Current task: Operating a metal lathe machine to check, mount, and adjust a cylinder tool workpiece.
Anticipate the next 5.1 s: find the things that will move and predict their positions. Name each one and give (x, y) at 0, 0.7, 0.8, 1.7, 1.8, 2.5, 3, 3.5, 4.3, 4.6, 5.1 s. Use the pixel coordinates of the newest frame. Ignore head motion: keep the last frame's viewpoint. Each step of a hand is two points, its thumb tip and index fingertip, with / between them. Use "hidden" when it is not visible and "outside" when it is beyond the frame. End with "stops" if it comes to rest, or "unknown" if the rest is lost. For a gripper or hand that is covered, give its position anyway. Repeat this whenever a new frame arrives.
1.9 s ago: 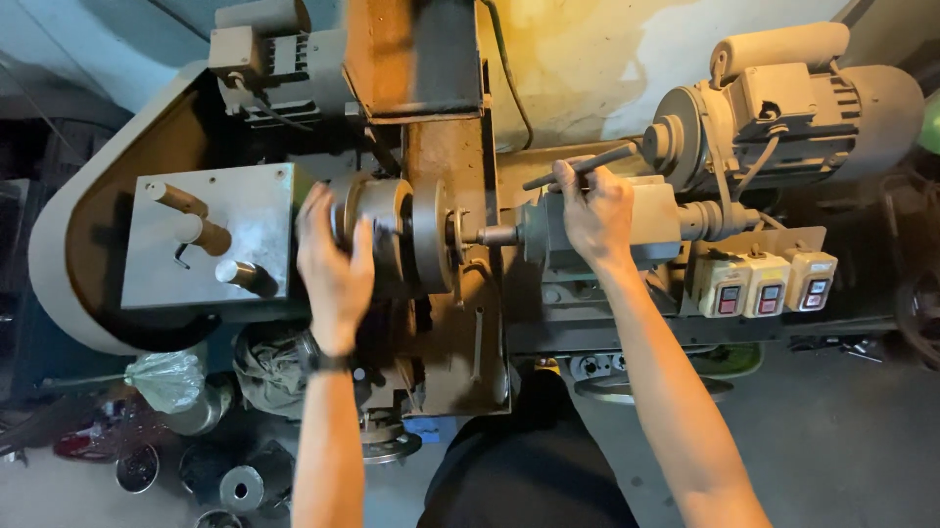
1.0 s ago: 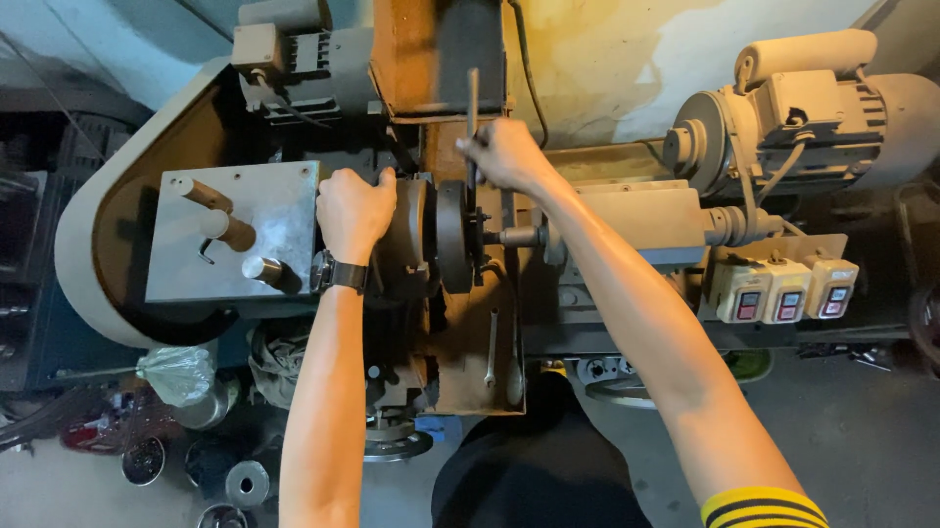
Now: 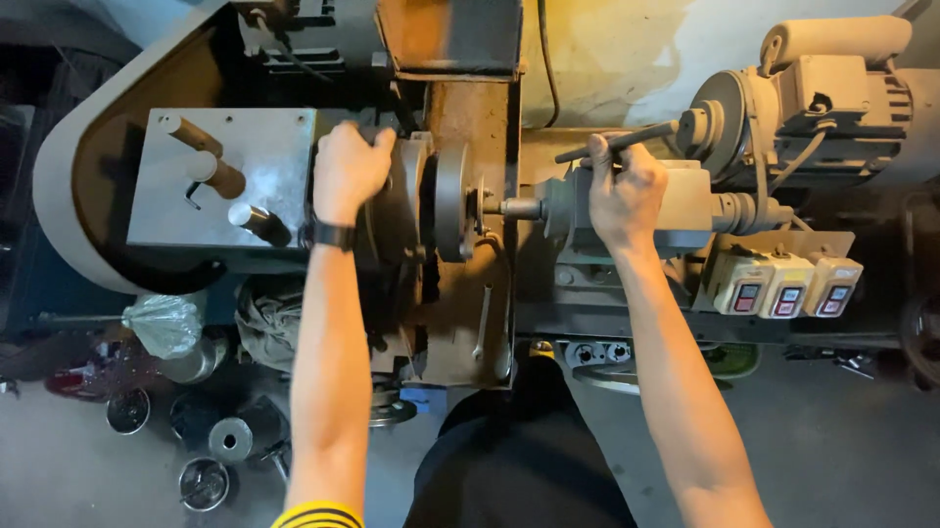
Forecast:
T-handle chuck key: (617, 142) (582, 291) (492, 356) (644, 246) (648, 160) (612, 164) (640, 159) (485, 111) (610, 144) (611, 146) (651, 208)
round steel lathe chuck: (399, 198) (388, 206) (388, 206) (388, 206) (388, 206) (399, 205) (399, 212) (405, 215) (395, 211) (400, 212) (380, 210)
left hand: (387, 136)/(359, 127) (304, 399)/(287, 399) (303, 406)/(294, 416) (313, 382)/(306, 364) (370, 276)/(348, 248) (399, 290)/(365, 278) (387, 151)/(373, 141) (394, 141)/(372, 153) (397, 296)/(370, 275) (381, 169)/(352, 143) (379, 329)/(344, 309)
right hand: (593, 134)/(598, 145) (571, 280)/(562, 281) (481, 359)/(479, 354) (631, 223)/(622, 221) (629, 162)/(626, 163) (594, 159)/(599, 155) (612, 149)/(605, 149) (468, 115)/(491, 141) (590, 137)/(591, 147) (591, 138)/(592, 148) (640, 207)/(627, 199)

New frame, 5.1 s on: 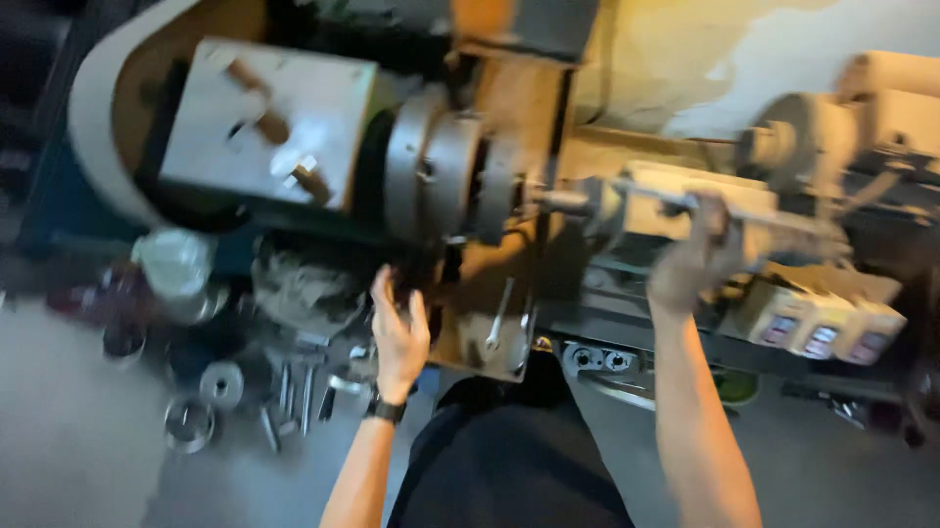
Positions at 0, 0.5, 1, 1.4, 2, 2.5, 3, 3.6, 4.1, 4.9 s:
T-handle chuck key: (715, 211) (465, 369) (486, 356) (720, 217) (696, 159) (693, 161) (692, 162) (608, 73) (554, 85) (686, 142)
left hand: (404, 291)/(372, 264) (321, 353)/(325, 376) (322, 358)/(329, 375) (346, 312)/(336, 294) (434, 120)/(408, 102) (413, 203)/(380, 175) (422, 212)/(382, 184) (450, 100)/(417, 113) (452, 99)/(418, 117) (426, 227)/(386, 199)
right hand: (704, 207)/(690, 197) (447, 373)/(444, 376) (467, 361)/(462, 364) (689, 203)/(678, 202) (675, 146)/(677, 149) (675, 146)/(677, 149) (675, 147)/(676, 147) (600, 70)/(595, 95) (542, 80)/(550, 106) (667, 132)/(666, 141)

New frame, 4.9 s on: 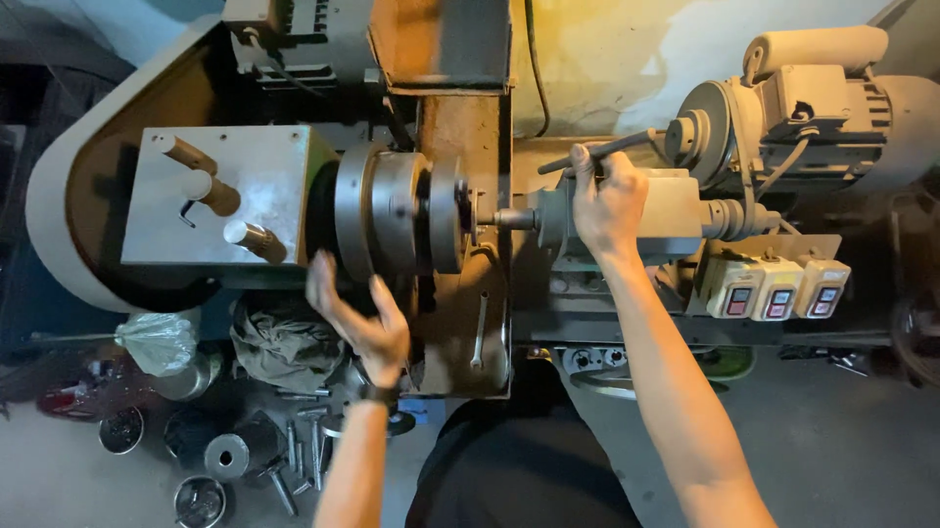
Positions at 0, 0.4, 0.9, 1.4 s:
left hand: (379, 272)/(334, 254) (369, 184)/(343, 166) (370, 214)/(336, 190) (379, 257)/(333, 236)

